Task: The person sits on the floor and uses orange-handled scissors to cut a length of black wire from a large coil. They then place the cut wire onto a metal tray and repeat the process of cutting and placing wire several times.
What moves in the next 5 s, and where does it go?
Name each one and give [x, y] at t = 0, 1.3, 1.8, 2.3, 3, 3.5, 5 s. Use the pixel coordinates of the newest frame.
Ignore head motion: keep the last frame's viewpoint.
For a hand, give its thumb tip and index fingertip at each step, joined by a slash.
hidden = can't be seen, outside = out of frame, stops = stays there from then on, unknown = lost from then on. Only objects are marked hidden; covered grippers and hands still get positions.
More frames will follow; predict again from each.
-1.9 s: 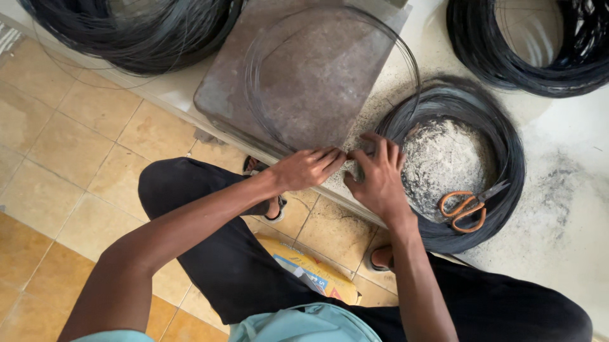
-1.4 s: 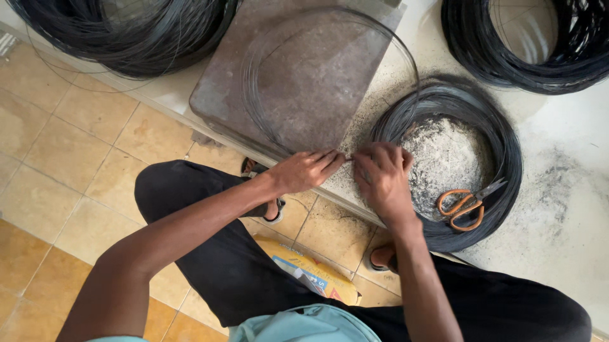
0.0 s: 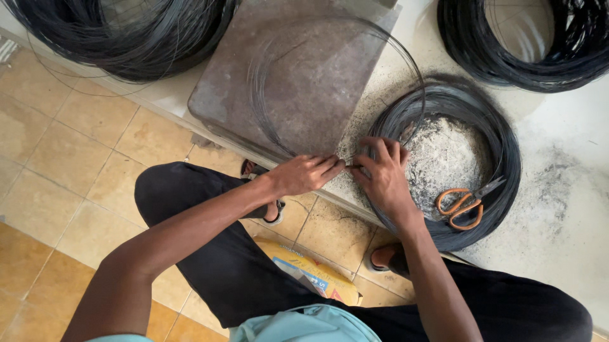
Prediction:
thin black wire loop: [337, 92] [339, 83] [342, 85] [330, 78] [335, 97] [321, 76] [296, 58]
left hand: [332, 168]/[343, 165] [266, 112]/[281, 121] [284, 111]/[281, 126] [274, 114]/[274, 126] [253, 85]/[250, 82] [252, 114]/[258, 112] [306, 145]/[314, 135]
right hand: [351, 169]/[356, 165] [362, 166]/[370, 160] [356, 166]/[367, 157] [395, 138]/[389, 136] [392, 152]/[389, 141] [400, 118]/[400, 122] [337, 136]/[332, 150]

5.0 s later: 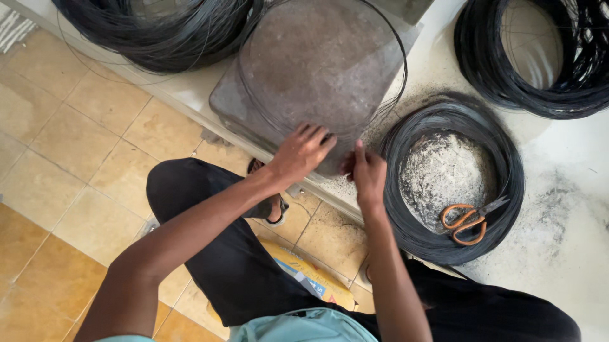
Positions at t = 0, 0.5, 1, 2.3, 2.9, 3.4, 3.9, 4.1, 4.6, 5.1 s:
left hand: [323, 150]/[333, 141] [331, 163]/[329, 123] [315, 169]/[322, 132] [343, 147]/[339, 138] [339, 146]/[355, 129] [337, 150]/[351, 145] [334, 153]/[348, 148] [337, 148]/[353, 141] [340, 147]/[355, 139] [343, 149]/[354, 139]
right hand: [355, 144]/[347, 157] [345, 151]/[342, 151] [359, 153]/[356, 146] [359, 145]/[358, 147] [358, 141]/[357, 148] [359, 142]/[357, 147] [350, 148]/[351, 145] [344, 151]/[350, 143] [353, 142]/[347, 136] [364, 135]/[356, 136]

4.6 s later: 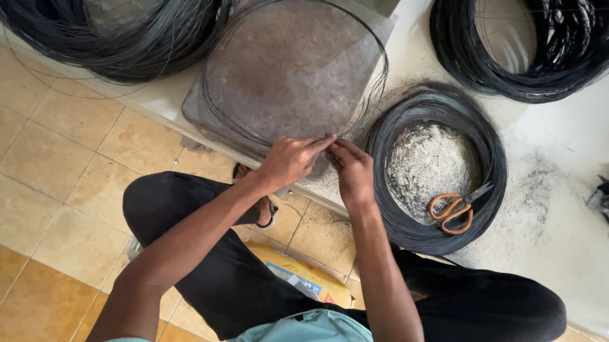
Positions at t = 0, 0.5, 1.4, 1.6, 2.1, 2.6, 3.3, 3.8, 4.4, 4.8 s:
left hand: [319, 149]/[335, 139] [323, 151]/[333, 140] [318, 147]/[333, 140] [320, 148]/[333, 141] [322, 156]/[333, 152] [321, 161]/[332, 156] [315, 154]/[329, 148] [322, 155]/[336, 147] stops
right hand: [332, 143]/[326, 138] [344, 134]/[336, 136] [328, 149]/[332, 147] [329, 148]/[327, 149] [334, 144]/[329, 153] [333, 143]/[331, 147] [347, 139]/[333, 138] [339, 147]/[336, 155] [361, 136]/[340, 140] [346, 144]/[338, 143]

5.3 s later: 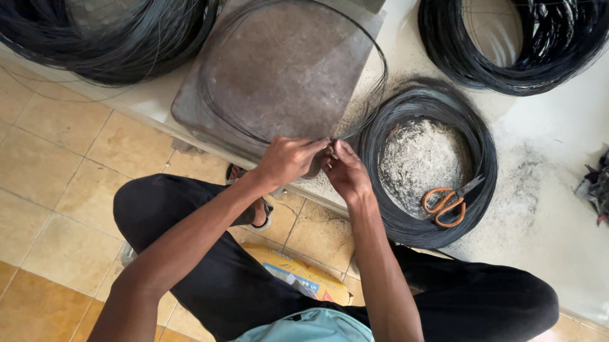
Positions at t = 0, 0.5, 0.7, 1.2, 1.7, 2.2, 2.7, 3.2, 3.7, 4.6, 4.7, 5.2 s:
thin black wire loop: [293, 72] [298, 74] [300, 73] [294, 75] [289, 75] [289, 76] [293, 77] [291, 76] [322, 65] [302, 57] stops
left hand: [313, 147]/[331, 141] [316, 149]/[331, 149] [317, 149]/[331, 148] [311, 148]/[326, 146] [309, 153]/[326, 147] [312, 154]/[328, 151] [312, 158]/[328, 155] [305, 155]/[321, 155] [274, 131]/[278, 119] [391, 207]/[395, 196] [386, 205]/[391, 196] [454, 238]/[452, 221]
right hand: [337, 145]/[336, 143] [335, 146]/[336, 144] [335, 149]/[335, 145] [338, 152]/[335, 151] [342, 155]/[331, 148] [346, 148]/[332, 149] [338, 146]/[334, 152] [348, 137]/[340, 153] [321, 152]/[317, 156] [490, 198]/[488, 198] [497, 197]/[495, 198] [523, 180]/[515, 177]

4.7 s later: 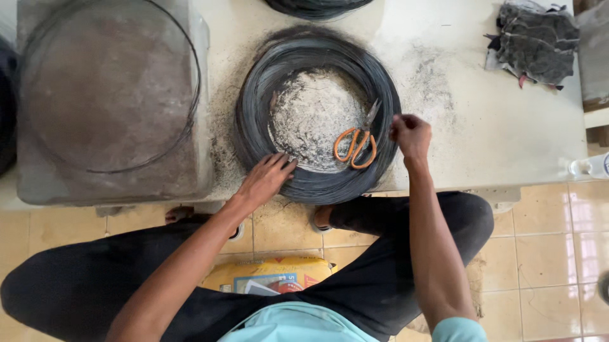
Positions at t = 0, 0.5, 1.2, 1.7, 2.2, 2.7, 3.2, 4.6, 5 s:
orange-handled scissors: [361, 139] [361, 139] [357, 128] [323, 126] stops
left hand: [292, 178]/[294, 166] [359, 180]/[354, 163] [346, 179]/[347, 180] [339, 214]/[358, 192] [357, 183]/[356, 181] [289, 151]/[276, 131] [290, 150]/[279, 129] [257, 64]/[259, 67] [279, 52]/[276, 48]
right hand: [395, 116]/[394, 118] [407, 88]/[401, 88] [346, 141]/[361, 139] [333, 138]/[340, 131] [381, 132]/[392, 119] [379, 131]/[391, 121] [382, 126]/[393, 126] [386, 107]/[390, 107] [388, 105]/[390, 102]

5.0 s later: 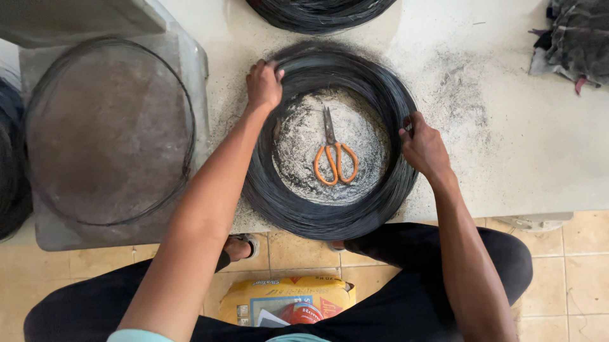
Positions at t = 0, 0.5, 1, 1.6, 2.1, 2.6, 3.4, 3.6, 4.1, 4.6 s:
left hand: [280, 71]/[277, 65] [274, 71]/[275, 67] [336, 152]/[341, 152] [359, 212]/[358, 210] [359, 217]/[354, 209] [358, 219]/[356, 211] [358, 225]/[361, 218] [352, 277]/[362, 265] [296, 239]/[297, 200] [284, 210]/[286, 205]
right hand: [401, 129]/[405, 125] [395, 132]/[409, 124] [402, 133]/[410, 122] [386, 150]/[399, 150] [398, 153]/[400, 143] [405, 149]/[408, 138] [367, 208]/[366, 201] [363, 211]/[368, 203] [362, 216]/[365, 209] [365, 218]/[365, 202]

